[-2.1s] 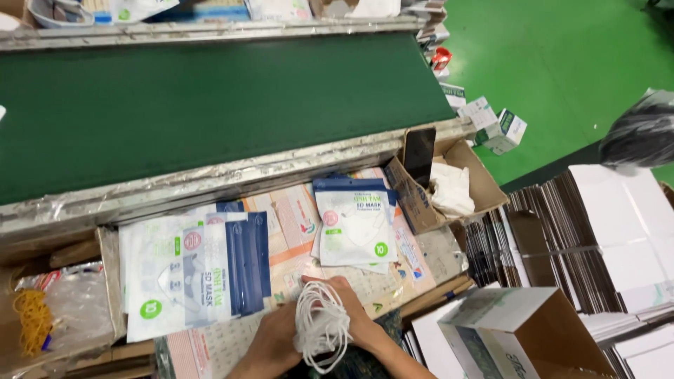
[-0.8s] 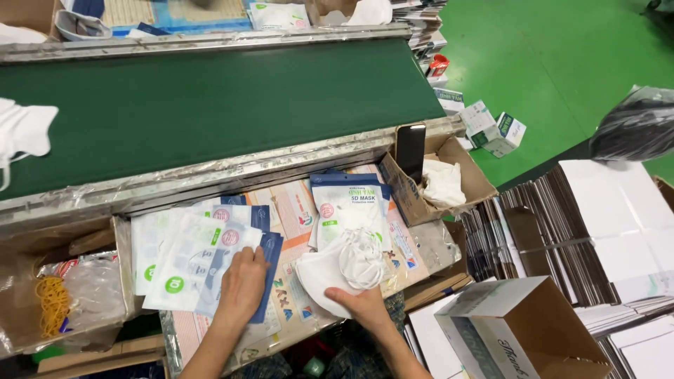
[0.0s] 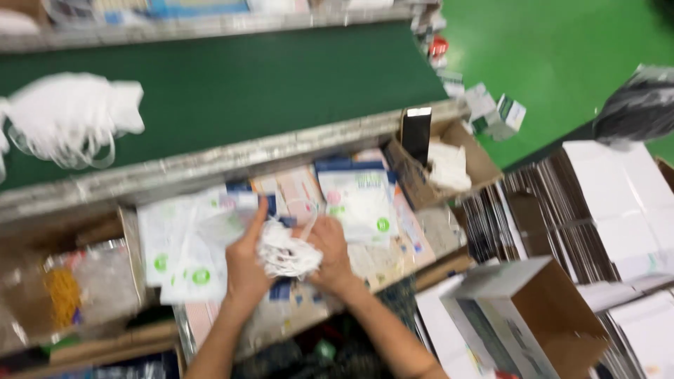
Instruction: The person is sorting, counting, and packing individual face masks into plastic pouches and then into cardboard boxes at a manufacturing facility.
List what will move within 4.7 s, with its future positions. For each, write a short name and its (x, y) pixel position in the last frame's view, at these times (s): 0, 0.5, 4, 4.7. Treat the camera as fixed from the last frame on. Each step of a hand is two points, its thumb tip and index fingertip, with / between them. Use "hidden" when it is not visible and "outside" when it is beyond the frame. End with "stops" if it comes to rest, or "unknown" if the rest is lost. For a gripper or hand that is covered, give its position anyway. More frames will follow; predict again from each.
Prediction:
white and blue mask pouch: (238, 230) (302, 254) (346, 196) (346, 196)
left hand: (278, 239)/(261, 199) (320, 278)/(316, 228) (274, 247)/(284, 230) (274, 249)/(276, 231)
right hand: (289, 251)/(293, 228) (327, 266)/(323, 257) unknown

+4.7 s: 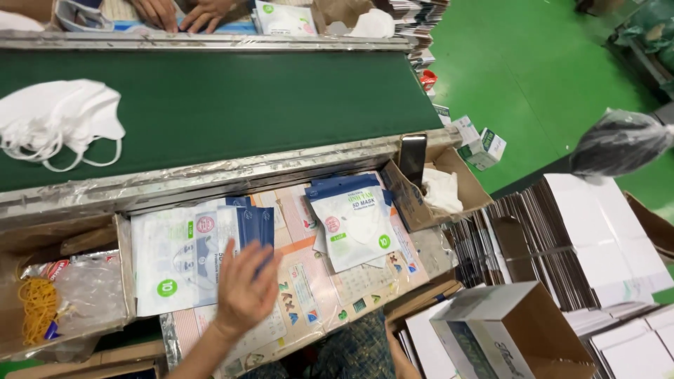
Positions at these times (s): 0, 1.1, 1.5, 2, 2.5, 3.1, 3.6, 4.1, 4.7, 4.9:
stack of white face masks: (63, 119) (133, 117) (305, 278) (462, 330) (304, 282) (306, 322) (307, 305) (327, 343) (347, 290) (337, 286)
left hand: (275, 270)/(279, 251) (113, 136)/(115, 127) (285, 287)/(291, 273) (269, 288)/(262, 260) (300, 323)/(298, 310) (301, 340)/(277, 292) (313, 337)/(278, 283) (324, 353)/(330, 304) (240, 245)/(235, 233) (262, 262)/(244, 246)
right hand: (390, 330)/(384, 338) (354, 348)/(365, 333) (375, 308)/(378, 263) (365, 281)/(366, 249) (324, 287)/(342, 258) (310, 320)/(306, 299) (310, 318)/(311, 288) (313, 318)/(324, 264) (332, 301)/(341, 279) (323, 300)/(328, 281)

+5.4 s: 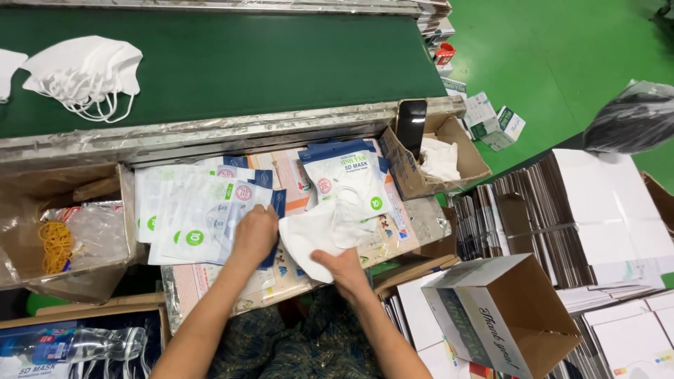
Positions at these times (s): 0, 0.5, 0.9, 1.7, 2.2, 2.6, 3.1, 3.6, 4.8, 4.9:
stack of white face masks: (324, 234) (328, 205) (330, 225) hidden hidden hidden hidden hidden hidden hidden
white and blue mask pouch: (213, 221) (266, 183) (293, 210) (334, 239) (338, 211) (363, 181) (361, 162) (368, 163) stops
stack of white face masks: (84, 72) (84, 72) (84, 72) (84, 72) (84, 72) (136, 74) (173, 75) (444, 295) (320, 261) (321, 266)
left hand: (271, 217)/(268, 215) (280, 201)/(277, 178) (340, 231)/(326, 191) (346, 244)/(346, 233) (315, 182)/(318, 181) unknown
right hand: (312, 255)/(320, 232) (316, 211)/(328, 194) (331, 241)/(333, 232) (363, 248)/(364, 233) (353, 225)/(411, 180) (360, 184)/(370, 166) (351, 175)/(366, 146) (368, 218)/(372, 192) (315, 263)/(321, 227) (315, 259)/(323, 220)

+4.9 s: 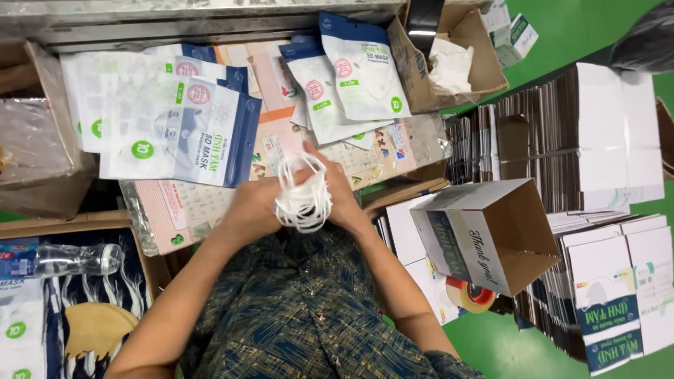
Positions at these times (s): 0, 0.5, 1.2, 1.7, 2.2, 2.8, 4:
stack of white face masks: (303, 194) (335, 141) (275, 134) (254, 124) (322, 158) hidden hidden
white and blue mask pouch: (177, 128) (168, 118) (167, 125) (216, 110) (298, 164) (345, 152) (341, 92)
left hand: (306, 207)/(310, 183) (246, 126)/(234, 113) (231, 118)/(222, 120) (217, 113)/(185, 67) (304, 158)/(284, 85) (337, 149)/(339, 137) (333, 72)/(295, 45)
right hand: (299, 182)/(307, 138) (314, 168)/(322, 149) (263, 158)/(271, 133) (256, 130)/(262, 98) (321, 167)/(320, 159) (362, 146)/(366, 128) (362, 79)/(387, 65)

